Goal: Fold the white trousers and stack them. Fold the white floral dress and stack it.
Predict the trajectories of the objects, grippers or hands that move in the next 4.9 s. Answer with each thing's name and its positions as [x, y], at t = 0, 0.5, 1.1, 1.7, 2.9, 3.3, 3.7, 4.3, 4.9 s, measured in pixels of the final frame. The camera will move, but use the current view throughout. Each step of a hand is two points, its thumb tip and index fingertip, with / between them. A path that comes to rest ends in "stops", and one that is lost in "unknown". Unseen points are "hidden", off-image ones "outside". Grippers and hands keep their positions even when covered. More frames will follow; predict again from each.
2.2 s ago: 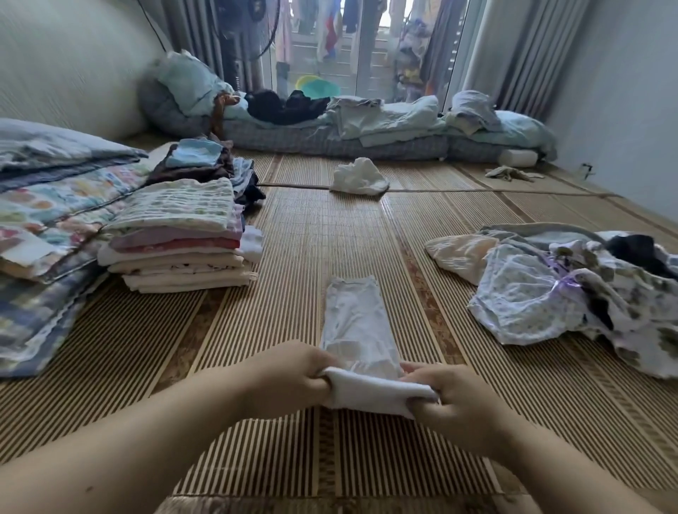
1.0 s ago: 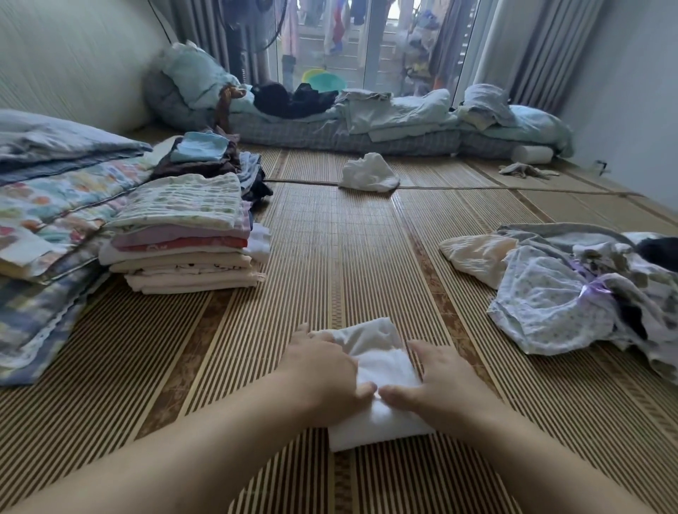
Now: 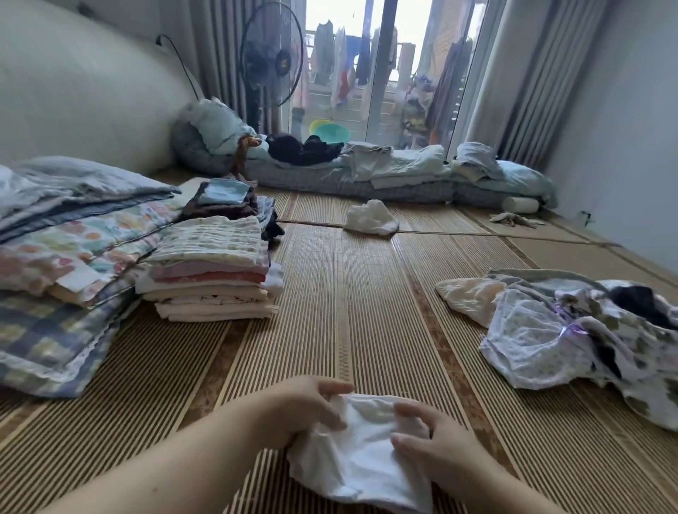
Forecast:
white trousers: [363, 447] [327, 364] [219, 237] [236, 238] hidden hidden [211, 239] stops
white floral dress with purple bow: [538, 337] [538, 337] [538, 337] [538, 337] [538, 337] [578, 347] [458, 387] [460, 387] [535, 423]
left hand: [341, 438]/[360, 394] [278, 361]/[305, 329] [189, 223]/[200, 219] [231, 247]/[211, 215] [560, 400]/[540, 344] [559, 355]/[549, 357] [367, 395]/[368, 391] [544, 487]/[538, 436] [566, 428]/[562, 375]
right hand: [386, 438]/[385, 404] [347, 391]/[342, 339] [223, 225]/[225, 213] [225, 252]/[254, 213] [578, 402]/[588, 375] [566, 381]/[607, 346] [558, 433]/[529, 396] [556, 420]/[562, 431] [586, 352]/[572, 359]

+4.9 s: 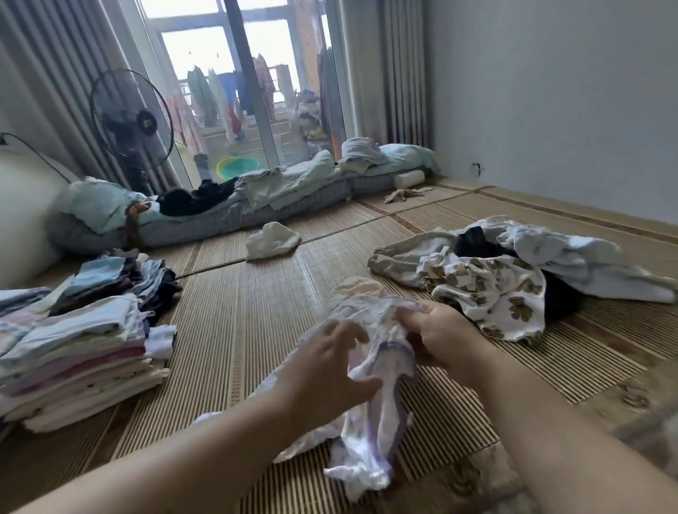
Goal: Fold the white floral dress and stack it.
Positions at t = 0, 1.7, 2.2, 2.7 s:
white floral dress with purple bow: [366, 387] [252, 309] [246, 290] [267, 360]
left hand: [381, 382]/[374, 336] outside unknown
right hand: [393, 308]/[387, 318] [147, 46]/[187, 82] outside [234, 207]/[249, 208]

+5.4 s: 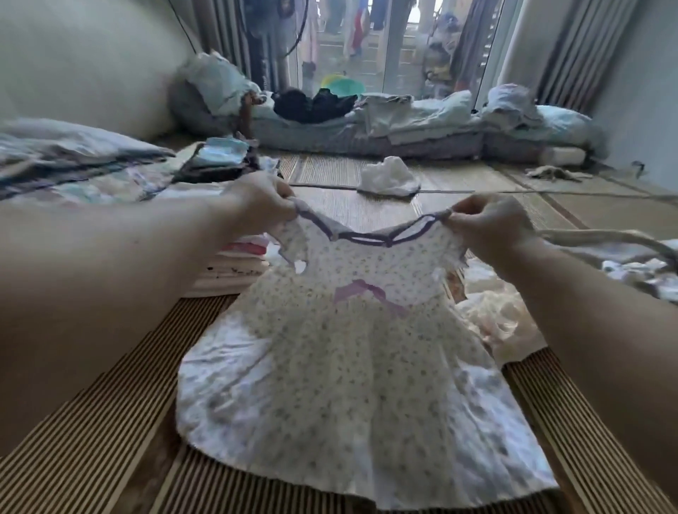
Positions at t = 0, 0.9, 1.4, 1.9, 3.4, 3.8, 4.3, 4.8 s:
white floral dress with purple bow: [366, 350] [352, 397] [313, 388] [325, 411] [391, 420] [391, 467] [385, 469] [393, 421]
left hand: [298, 204]/[298, 211] [321, 371]/[330, 314] [279, 415]/[262, 350] [286, 479]/[312, 396] [373, 465]/[350, 491] outside outside [344, 375]/[349, 382]
right hand: [436, 212]/[445, 221] [371, 366]/[384, 336] [344, 347]/[354, 301] [317, 429]/[312, 380] [422, 470]/[421, 478] outside outside [456, 388]/[451, 372]

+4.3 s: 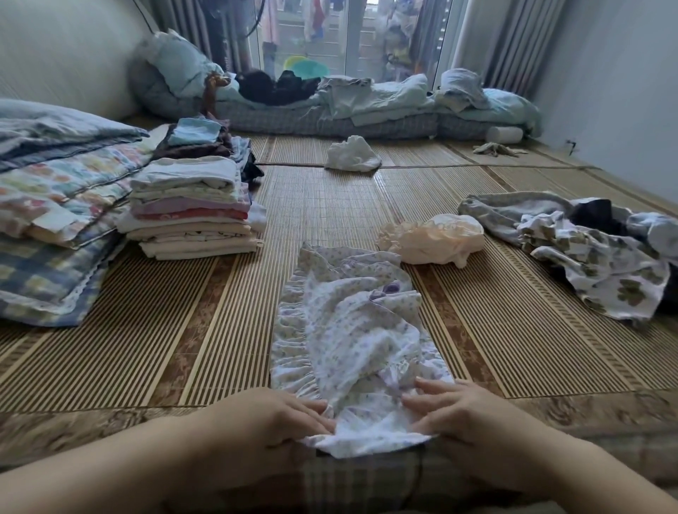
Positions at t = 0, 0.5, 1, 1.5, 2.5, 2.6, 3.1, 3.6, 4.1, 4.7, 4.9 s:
white floral dress with purple bow: [352, 348] [357, 323] [350, 320] [351, 357] [331, 336] [336, 336] [326, 335] [326, 327] [212, 161] [203, 191] [199, 173]
left hand: [319, 446]/[342, 424] [320, 291]/[324, 301] [293, 396]/[335, 340] [282, 365]/[289, 374] [314, 347]/[310, 304] [310, 346]/[297, 300] [297, 324]/[286, 283] [279, 321]/[277, 270] [158, 139]/[156, 93] [179, 170]/[174, 157] [188, 174]/[157, 142]
right hand: [420, 440]/[390, 427] [401, 295]/[397, 285] [392, 385]/[374, 332] [425, 371]/[428, 373] [337, 325]/[343, 295] [357, 316]/[368, 291] [337, 319]/[351, 286] [349, 322]/[347, 284] [237, 148]/[239, 111] [192, 170]/[217, 158] [197, 163]/[228, 143]

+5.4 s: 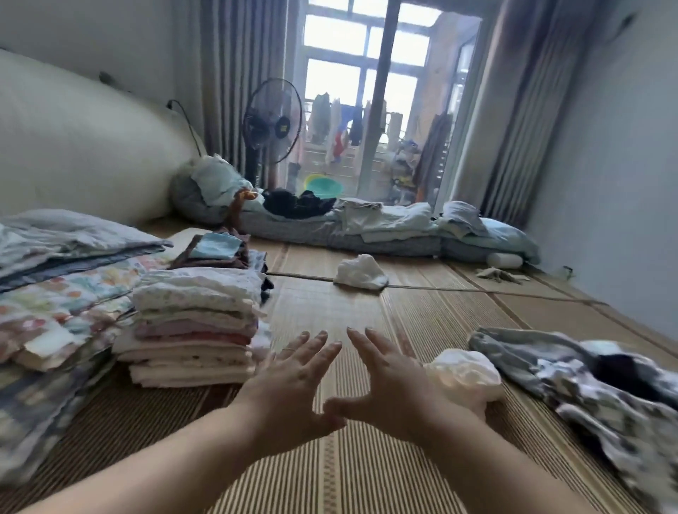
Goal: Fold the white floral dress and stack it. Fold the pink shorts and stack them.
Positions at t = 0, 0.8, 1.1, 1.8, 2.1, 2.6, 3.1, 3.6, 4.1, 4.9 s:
pale pink shorts: [464, 378] [472, 382] [464, 418] [417, 496] outside outside outside [362, 508] [426, 457] outside
left hand: [348, 413]/[338, 331] [451, 403]/[440, 350] [466, 431]/[447, 413] [390, 308]/[376, 310] [462, 484]/[447, 432] [484, 504]/[484, 505] [511, 379]/[498, 382] [440, 306]/[387, 323] [281, 263]/[316, 265] [262, 281]/[226, 320]
right hand: [325, 405]/[348, 321] [485, 497]/[487, 451] [477, 458]/[501, 401] [504, 421]/[496, 426] [474, 449]/[475, 431] [471, 487]/[459, 428] [437, 296]/[456, 296] [454, 313]/[457, 298] [522, 286]/[521, 280] [558, 378]/[589, 399]

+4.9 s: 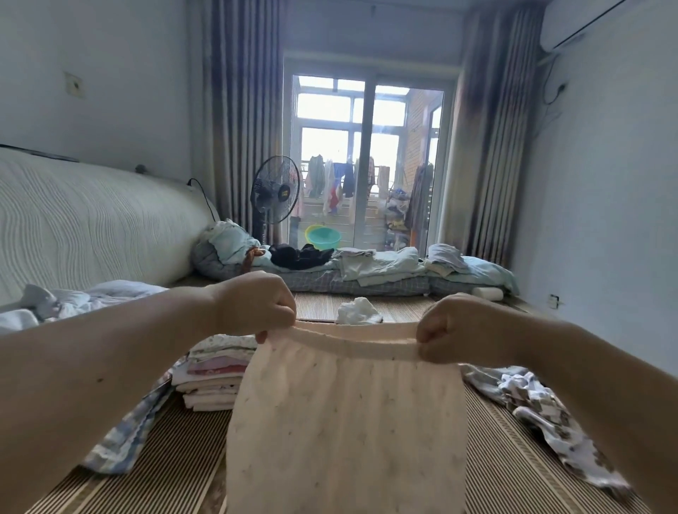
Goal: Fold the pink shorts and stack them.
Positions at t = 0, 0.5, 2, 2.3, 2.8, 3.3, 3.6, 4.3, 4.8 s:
pale pink shorts: [350, 424] [363, 385] [382, 344] [374, 423] [367, 451] [360, 448] [356, 456] [335, 378] [347, 368]
left hand: [292, 317]/[276, 335] [315, 301]/[318, 301] [365, 324]/[356, 330] [356, 451]/[343, 456] [346, 479]/[345, 485] [340, 433]/[333, 402] [365, 495]/[356, 440] [340, 403]/[330, 360] [360, 404]/[352, 354]
right hand: [414, 349]/[427, 357] [413, 297]/[423, 306] [410, 310]/[407, 317] [403, 444]/[413, 448] [396, 461]/[399, 475] [378, 423]/[380, 399] [362, 475]/[365, 436] [326, 392]/[338, 361] [347, 391]/[357, 353]

